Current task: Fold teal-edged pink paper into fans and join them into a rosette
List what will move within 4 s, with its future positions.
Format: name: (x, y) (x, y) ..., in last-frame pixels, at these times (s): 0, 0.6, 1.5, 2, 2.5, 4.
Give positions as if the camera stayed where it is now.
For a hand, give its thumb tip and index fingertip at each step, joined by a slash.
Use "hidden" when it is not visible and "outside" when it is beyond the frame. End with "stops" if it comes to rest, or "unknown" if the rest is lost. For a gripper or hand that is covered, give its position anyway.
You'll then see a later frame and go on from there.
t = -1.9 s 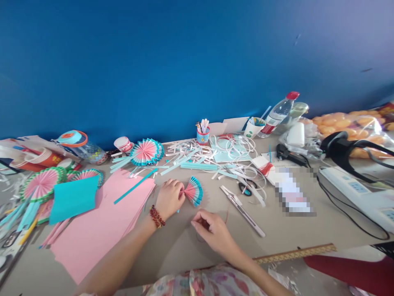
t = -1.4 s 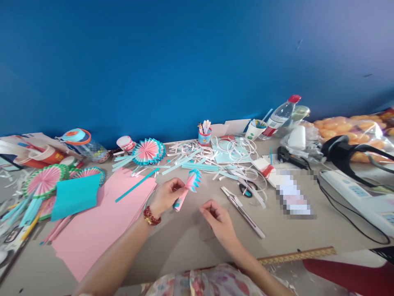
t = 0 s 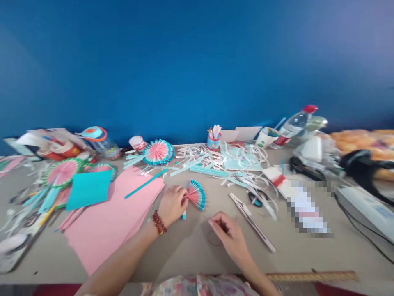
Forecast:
teal-edged pink pleated paper fan: (189, 197) (185, 198) (186, 197) (190, 199) (195, 202) (202, 207)
left hand: (184, 198)/(186, 198) (161, 184)/(165, 183) (184, 199)/(186, 196) unknown
right hand: (210, 220)/(212, 228) (209, 219)/(211, 228) (208, 219)/(211, 228) (210, 212)/(212, 219) (200, 203)/(198, 206) (202, 204)/(201, 205)

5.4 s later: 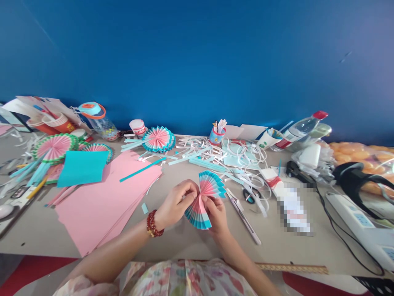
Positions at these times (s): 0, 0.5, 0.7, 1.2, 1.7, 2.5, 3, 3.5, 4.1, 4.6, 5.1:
teal-edged pink pleated paper fan: (203, 197) (204, 196) (205, 196) (206, 198) (205, 197) (205, 196) (206, 195) (194, 184) (203, 215) (191, 176) (189, 176)
thin red thread: hidden (195, 193) (194, 188) (201, 195) hidden hidden hidden (197, 202) (204, 187) (200, 190) (196, 192)
left hand: (196, 192)/(194, 199) (193, 187)/(194, 193) (178, 178)/(185, 181) (193, 196)/(200, 198) (200, 198)/(202, 194) (201, 195)/(201, 198) (198, 195)/(200, 197) (187, 184)/(188, 186) (197, 207)/(199, 213) (185, 176)/(185, 179) (184, 175)/(184, 178)
right hand: (202, 195)/(202, 199) (205, 195)/(205, 197) (206, 195)/(207, 198) (205, 198)/(208, 205) (204, 199)/(207, 206) (205, 199)/(207, 207) (205, 198)/(206, 207) (205, 212)/(199, 211) (209, 172)/(206, 176) unknown

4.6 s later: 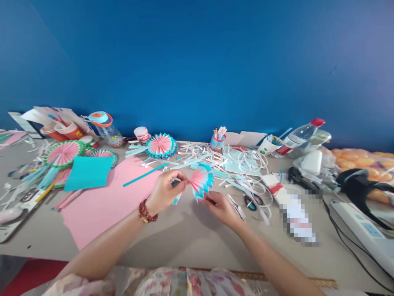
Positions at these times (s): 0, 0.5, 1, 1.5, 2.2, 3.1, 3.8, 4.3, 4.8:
teal-edged pink pleated paper fan: (192, 182) (191, 182) (200, 204) (200, 202) (190, 180) (195, 196) (192, 186) (191, 195) (194, 205)
thin red thread: (201, 195) (197, 198) (201, 188) (197, 190) (192, 193) hidden (192, 194) (190, 202) (193, 206)
left hand: (186, 181)/(186, 184) (185, 180)/(185, 183) (193, 199)/(193, 203) (194, 198)/(194, 200) (185, 180)/(185, 182) (191, 192)/(191, 193) (188, 187)/(187, 190) (184, 195)/(185, 199) (188, 204)/(190, 208)

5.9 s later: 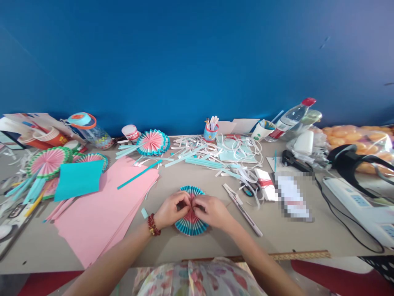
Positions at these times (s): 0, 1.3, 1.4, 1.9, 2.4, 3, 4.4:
right hand: (198, 208)/(195, 212) (201, 208)/(201, 211) (201, 208)/(202, 211) (195, 194)/(195, 197) (199, 206)/(198, 207) (198, 211)/(196, 214) (196, 206)/(194, 206)

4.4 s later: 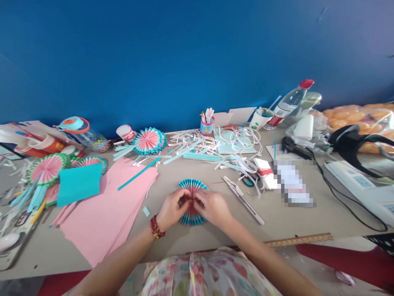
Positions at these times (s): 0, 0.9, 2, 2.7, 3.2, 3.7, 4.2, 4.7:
left hand: (188, 200)/(192, 199) (191, 200)/(194, 201) (189, 198)/(193, 200) (184, 198)/(187, 201) (182, 200)/(185, 203) (184, 202)/(185, 205) (193, 201)/(195, 202) (193, 199)/(196, 197)
right hand: (196, 201)/(195, 201) (199, 202)/(195, 200) (200, 200)/(197, 198) (204, 202)/(203, 204) (204, 203)/(201, 206) (204, 203)/(203, 207) (204, 207)/(202, 208) (202, 206)/(199, 207)

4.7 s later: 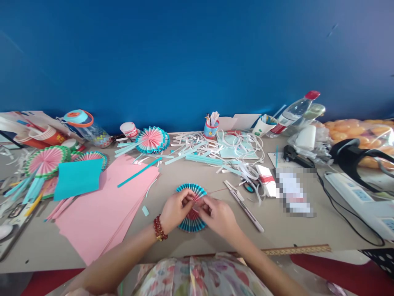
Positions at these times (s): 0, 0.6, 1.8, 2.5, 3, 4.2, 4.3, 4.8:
right hand: (202, 210)/(200, 210) (201, 202)/(197, 196) (199, 199)/(199, 201) (198, 200)/(199, 202) stops

